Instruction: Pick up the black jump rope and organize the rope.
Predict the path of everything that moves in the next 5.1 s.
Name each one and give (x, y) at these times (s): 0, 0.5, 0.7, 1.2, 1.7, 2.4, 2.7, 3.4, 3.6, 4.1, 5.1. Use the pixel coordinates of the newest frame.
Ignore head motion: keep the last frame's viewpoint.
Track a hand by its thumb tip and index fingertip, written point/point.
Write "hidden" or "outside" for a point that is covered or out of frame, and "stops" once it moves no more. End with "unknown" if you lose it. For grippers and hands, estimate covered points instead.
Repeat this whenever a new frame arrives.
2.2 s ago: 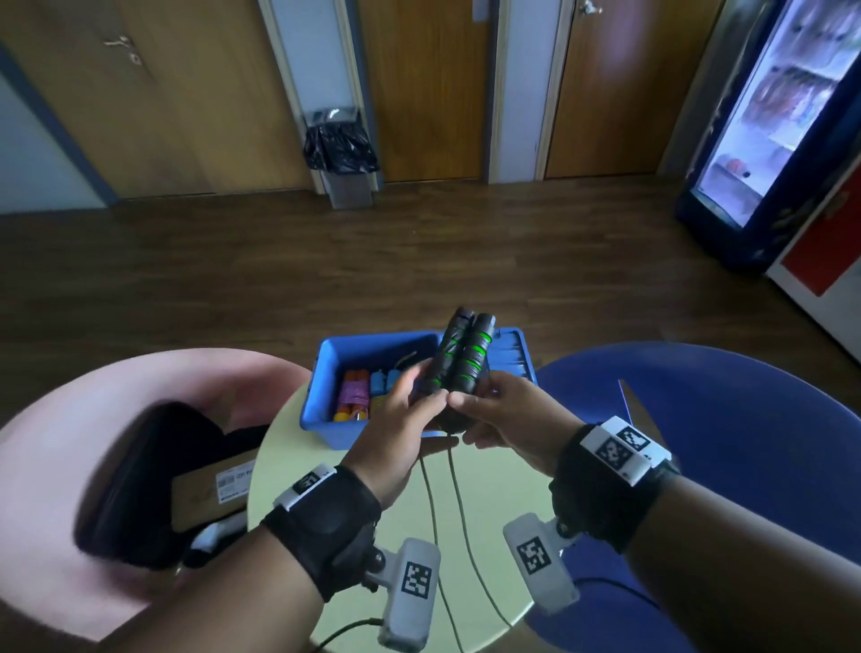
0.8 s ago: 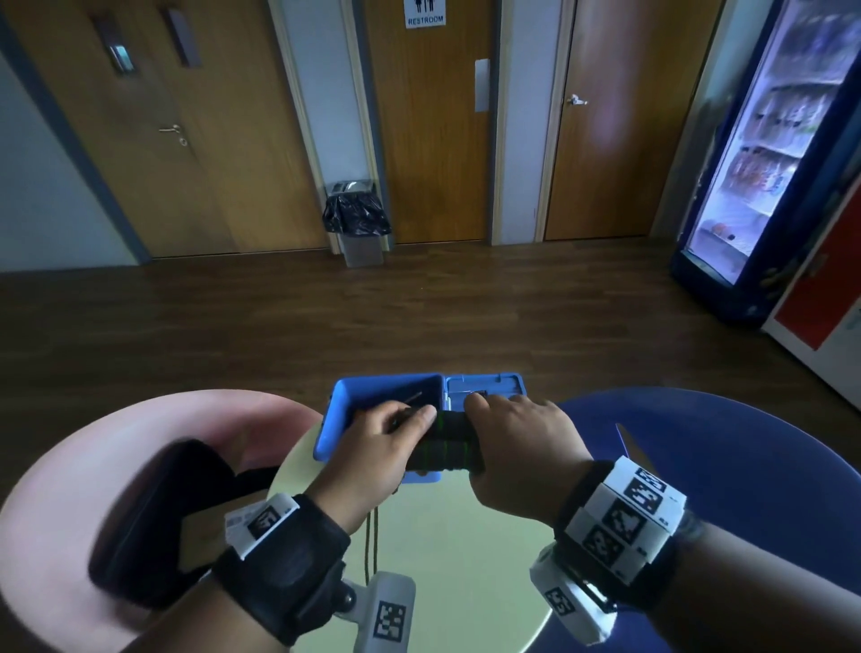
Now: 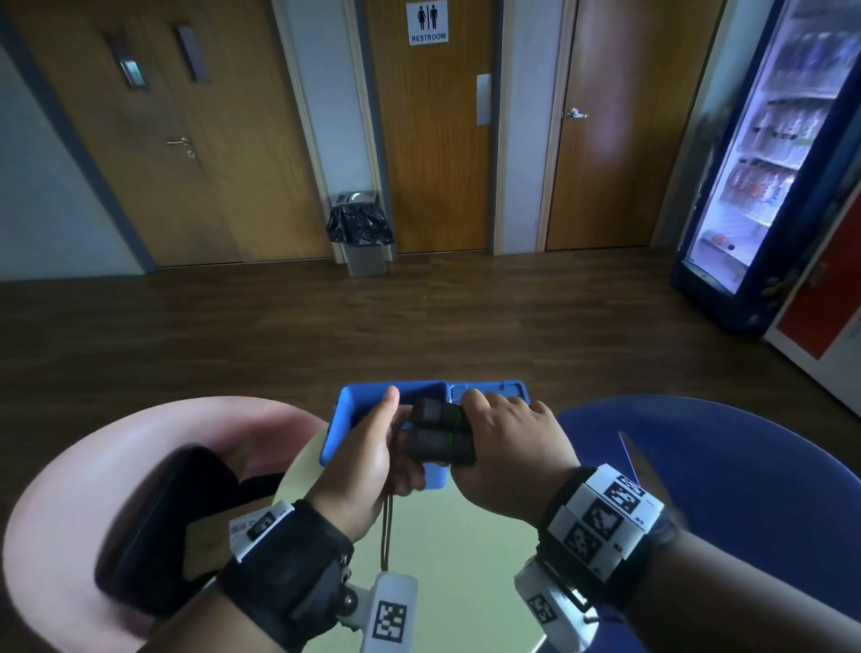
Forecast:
black jump rope with green-striped handles: (452, 434) (448, 434) (451, 435) (503, 411) (539, 370) (542, 359) (546, 354) (548, 363) (548, 362) (504, 374) (439, 421)
left hand: (397, 390)/(434, 423) (409, 392)/(412, 429) (411, 404)/(414, 439) (429, 393)/(442, 424) (486, 428)/(492, 458) (498, 411)/(494, 395) (515, 401)/(512, 377) (477, 412)/(493, 399) (484, 417)/(498, 403) (482, 439)/(490, 413) (448, 429)/(446, 389)
right hand: (454, 451)/(470, 425) (448, 464)/(458, 444) (458, 459)/(460, 434) (484, 409)/(480, 402) (539, 355)/(515, 345) (524, 357)/(516, 345) (531, 350)/(525, 343) (532, 361)/(527, 339) (522, 361)/(521, 343) (476, 385)/(462, 377) (462, 436)/(460, 412)

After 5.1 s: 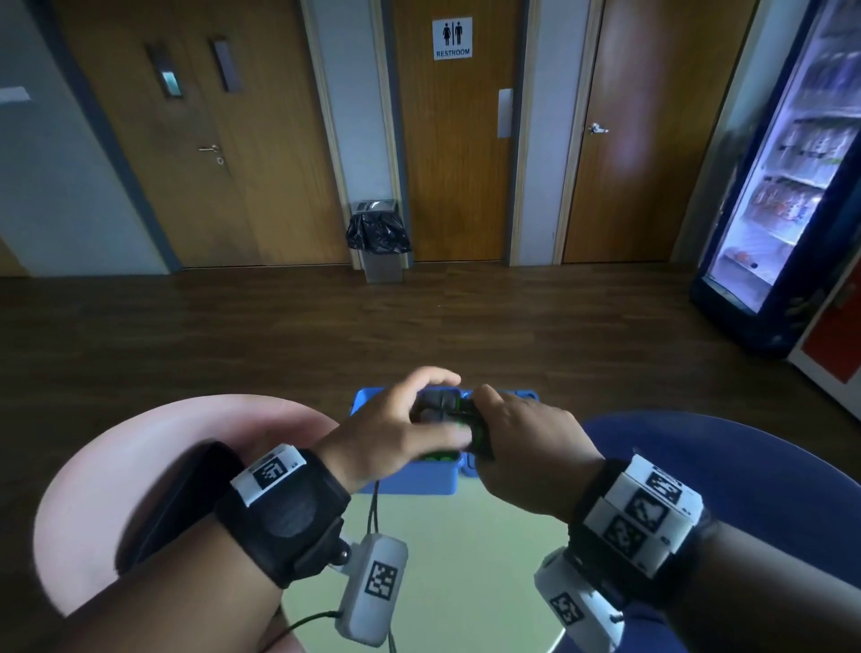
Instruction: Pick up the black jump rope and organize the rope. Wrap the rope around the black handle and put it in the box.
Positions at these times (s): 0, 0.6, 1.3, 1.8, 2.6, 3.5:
black jump rope with green-striped handles: (457, 423) (493, 419) (534, 423) (483, 516) (488, 374) (510, 407)
left hand: (466, 430)/(464, 392) (457, 366)/(455, 405) (486, 371)/(477, 407) (468, 465)/(442, 466) (455, 373)/(485, 404) (475, 372)/(465, 398)
right hand: (479, 438)/(477, 416) (476, 445)/(473, 430) (517, 448)/(498, 424) (514, 519)/(490, 496) (501, 391)/(490, 330) (489, 429)/(484, 425)

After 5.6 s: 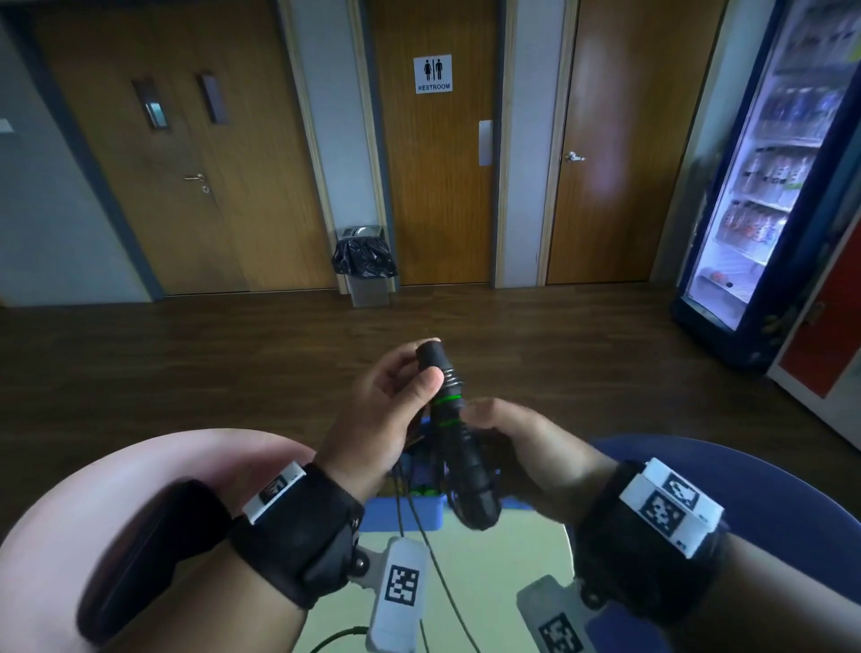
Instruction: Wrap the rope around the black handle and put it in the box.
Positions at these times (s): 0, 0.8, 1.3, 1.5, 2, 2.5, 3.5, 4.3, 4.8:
black jump rope with green-striped handles: (456, 434) (471, 447) (493, 434) (490, 435) (505, 449) (469, 421) (479, 434) (473, 454) (490, 478)
left hand: (447, 367)/(443, 348) (441, 396)/(442, 340) (446, 390)/(412, 405) (449, 389)/(412, 411) (483, 367)/(501, 324) (495, 371)/(449, 363) (466, 388)/(458, 360) (501, 401)/(467, 407) (484, 435)/(478, 401)
right hand: (455, 411)/(431, 423) (461, 467)/(427, 452) (481, 456)/(458, 443) (478, 455)/(450, 437) (490, 434)/(430, 427) (442, 460)/(441, 444) (480, 456)/(443, 454) (461, 482)/(460, 484) (490, 495)/(455, 492)

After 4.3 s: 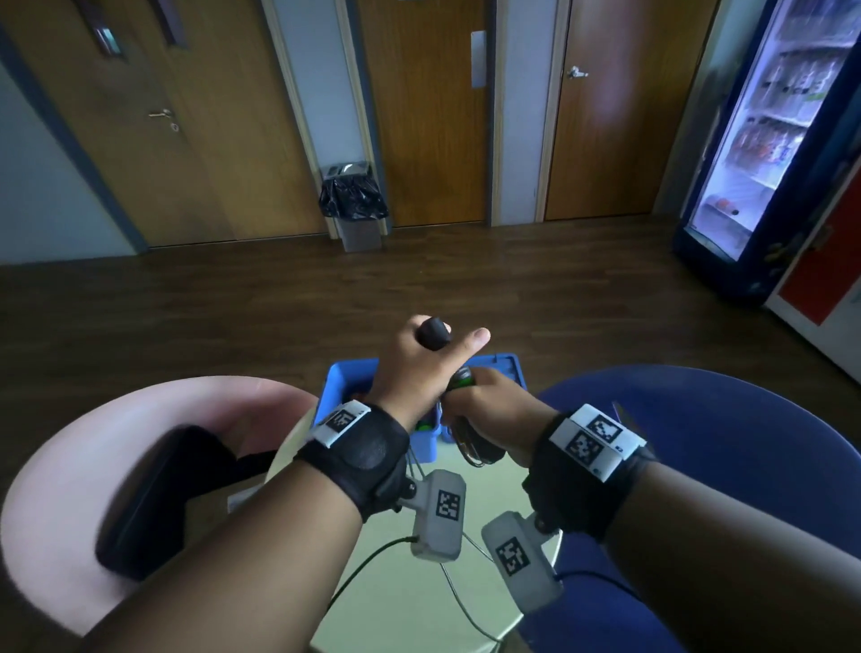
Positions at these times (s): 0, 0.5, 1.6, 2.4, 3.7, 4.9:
black jump rope with green-striped handles: (457, 386) (473, 408) (470, 381) (453, 377) (486, 374) (454, 354)
left hand: (485, 330)/(451, 339) (467, 365)/(462, 332) (451, 341)/(447, 307) (457, 333)/(431, 319) (460, 333)/(464, 285) (447, 324)/(425, 274)
right hand: (445, 414)/(445, 416) (473, 424)/(436, 424) (456, 409)/(459, 407) (420, 410)/(440, 390) (483, 391)/(446, 392) (436, 402)/(456, 376)

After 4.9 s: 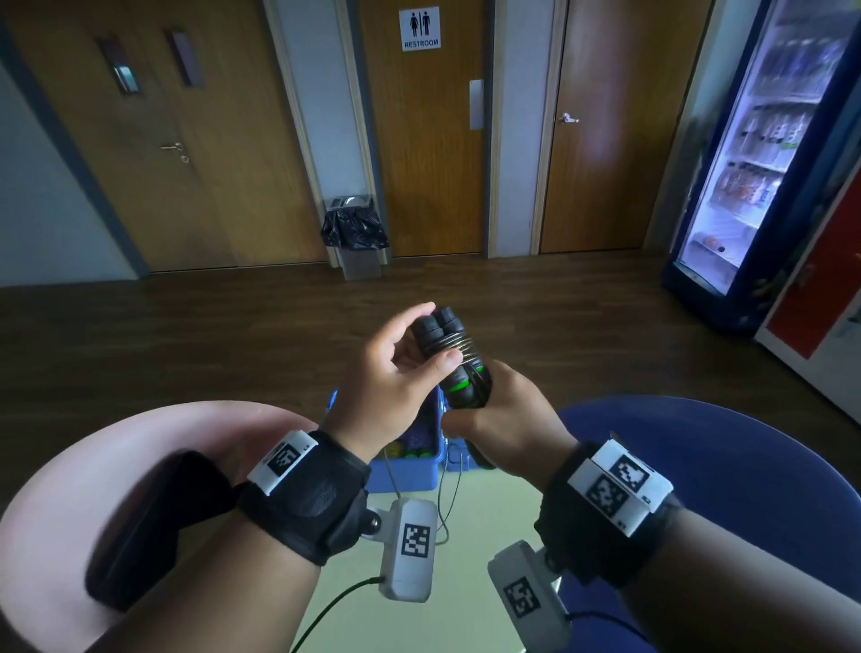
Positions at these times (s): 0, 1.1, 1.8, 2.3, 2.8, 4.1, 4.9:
left hand: (458, 352)/(437, 306) (458, 357)/(449, 325) (444, 353)/(433, 302) (468, 360)/(440, 307) (454, 350)/(423, 310) (447, 345)/(424, 300) (460, 351)/(431, 305)
right hand: (446, 425)/(464, 401) (468, 419)/(485, 398) (462, 426)/(454, 419) (473, 427)/(438, 420) (459, 388)/(447, 395) (469, 401)/(443, 402) (433, 427)/(441, 409)

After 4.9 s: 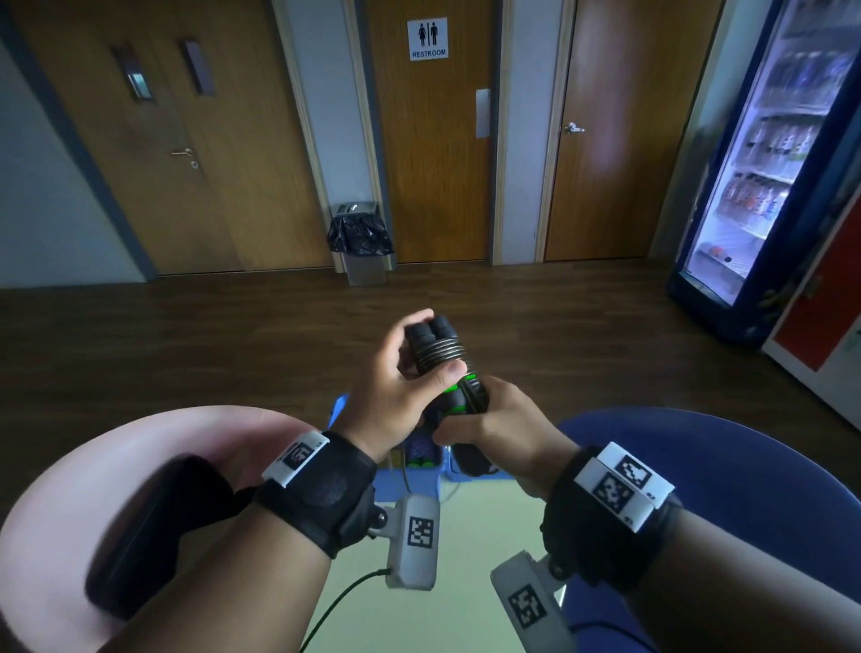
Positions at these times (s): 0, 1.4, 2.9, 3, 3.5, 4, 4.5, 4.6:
black jump rope with green-striped handles: (453, 390) (474, 382) (475, 377) (485, 376) (469, 367) (477, 362) (463, 358) (453, 362)
left hand: (465, 363)/(436, 316) (461, 369)/(434, 300) (456, 347)/(471, 327) (469, 342)/(482, 321) (480, 353)/(460, 311) (461, 342)/(444, 281) (454, 323)/(438, 287) (464, 335)/(423, 286)
right hand: (436, 440)/(445, 421) (452, 398)/(458, 403) (469, 373)/(441, 397) (478, 366)/(443, 402) (448, 414)/(445, 411) (484, 382)/(434, 390) (475, 364)/(430, 398) (476, 368)/(450, 381)

